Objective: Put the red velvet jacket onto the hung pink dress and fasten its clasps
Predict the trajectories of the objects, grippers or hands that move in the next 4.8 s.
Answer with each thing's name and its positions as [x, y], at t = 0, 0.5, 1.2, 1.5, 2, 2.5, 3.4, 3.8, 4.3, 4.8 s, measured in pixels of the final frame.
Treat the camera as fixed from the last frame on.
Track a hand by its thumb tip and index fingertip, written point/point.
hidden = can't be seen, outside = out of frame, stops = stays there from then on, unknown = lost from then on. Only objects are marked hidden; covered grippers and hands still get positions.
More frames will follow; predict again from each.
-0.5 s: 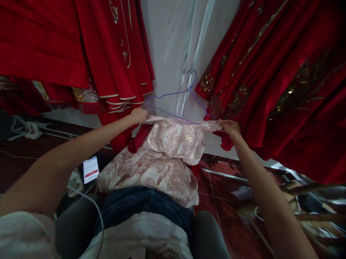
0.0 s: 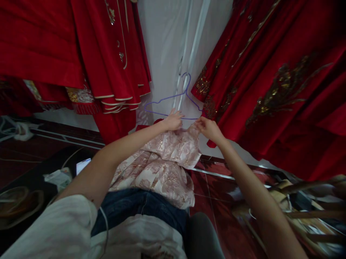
left hand: [180, 126]/[179, 125] [179, 132]/[178, 132] [183, 132]/[183, 134] [183, 122]/[185, 125] [145, 113]/[143, 114] [148, 104]/[147, 105] [142, 106]/[142, 109] [141, 107]/[140, 111] [142, 111]/[141, 114] [148, 96]/[150, 100]
right hand: [198, 125]/[197, 124] [218, 125]/[218, 125] [214, 112]/[213, 112] [207, 107]/[207, 110] [210, 107]/[211, 113] stops

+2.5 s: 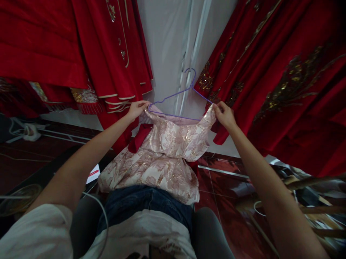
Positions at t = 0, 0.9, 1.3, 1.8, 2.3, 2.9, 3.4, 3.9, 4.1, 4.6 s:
red velvet jacket: [142, 136] [142, 136] [142, 136] [142, 136] [142, 136] [142, 136] [142, 136] [138, 141] [139, 142] [136, 119]
left hand: [151, 103]/[150, 104] [145, 105]/[145, 108] [145, 106]/[143, 110] [145, 110]/[144, 113] [151, 95]/[153, 99] [140, 109]/[143, 111] [161, 96]/[161, 98] [152, 131]/[154, 127] [155, 129]/[154, 127] [147, 81]/[144, 84]

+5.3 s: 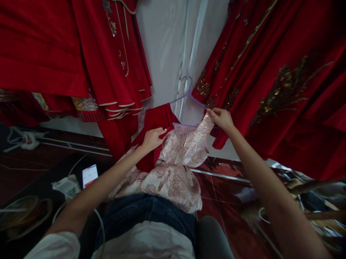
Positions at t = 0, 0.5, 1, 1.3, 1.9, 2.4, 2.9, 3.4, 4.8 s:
red velvet jacket: [156, 126] [155, 135] [154, 135] [159, 128] [155, 132] [159, 126] [178, 115] [182, 116] [177, 120]
left hand: [170, 136]/[170, 135] [174, 106]/[165, 101] [164, 108]/[163, 105] [179, 95]/[177, 97] [176, 99]/[171, 107] [173, 106]/[172, 105] [166, 108]/[170, 103] [166, 109]/[170, 104] [160, 126]/[164, 117]
right hand: [207, 110]/[211, 117] [207, 109]/[208, 117] [209, 108]/[209, 116] [209, 109]/[211, 117] [185, 106]/[188, 108] [184, 111]/[187, 111] [218, 110]/[216, 105] unknown

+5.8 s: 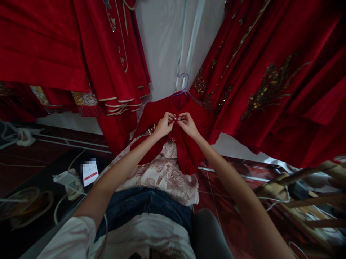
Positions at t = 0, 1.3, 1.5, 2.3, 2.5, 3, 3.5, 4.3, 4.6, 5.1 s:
red velvet jacket: [174, 129] [175, 131] [175, 132] [175, 129] [172, 129] [170, 128] [166, 130] stops
left hand: [173, 122]/[173, 118] [179, 120]/[180, 120] [178, 120]/[179, 121] [173, 132]/[174, 127] [162, 129]/[163, 125] [162, 132]/[161, 125] [158, 128]/[160, 124] [160, 125]/[160, 123] stops
right hand: [178, 121]/[180, 117] [180, 118]/[182, 113] [180, 119]/[183, 111] [185, 144]/[186, 131] [191, 138]/[190, 132] [192, 128]/[191, 126] [162, 127]/[162, 122] [163, 122]/[161, 121] stops

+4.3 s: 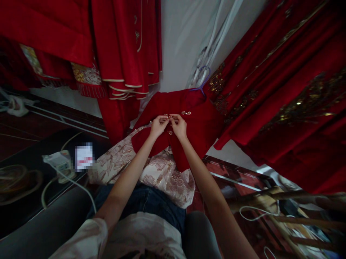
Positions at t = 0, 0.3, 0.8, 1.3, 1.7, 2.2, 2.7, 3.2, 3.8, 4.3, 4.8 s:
left hand: [168, 120]/[168, 118] [167, 120]/[168, 119] [168, 120]/[167, 119] [163, 125]/[165, 123] [162, 135]/[165, 134] [162, 134]/[164, 133] [166, 136]/[167, 134] [166, 134]/[166, 132] [166, 135]/[166, 133] [160, 130]/[162, 129] [169, 137]/[167, 135]
right hand: [172, 118]/[170, 116] [172, 118]/[170, 116] [172, 118]/[170, 115] [175, 125]/[173, 122] [174, 147]/[175, 141] [173, 144]/[176, 142] [174, 138]/[179, 134] [170, 133]/[170, 133] [171, 132]/[169, 131] [187, 137]/[185, 135] [190, 138]/[187, 136]

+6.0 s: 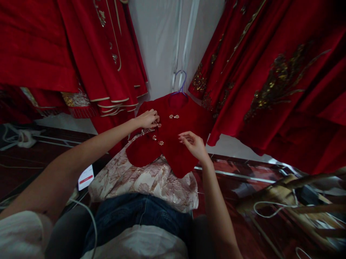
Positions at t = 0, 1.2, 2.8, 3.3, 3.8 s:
red velvet jacket: [168, 132] [169, 132] [171, 108] [174, 108] [174, 118]
right hand: [181, 137]/[180, 136] [182, 138]/[180, 137] [191, 106]/[197, 103] [206, 109]/[207, 110] unknown

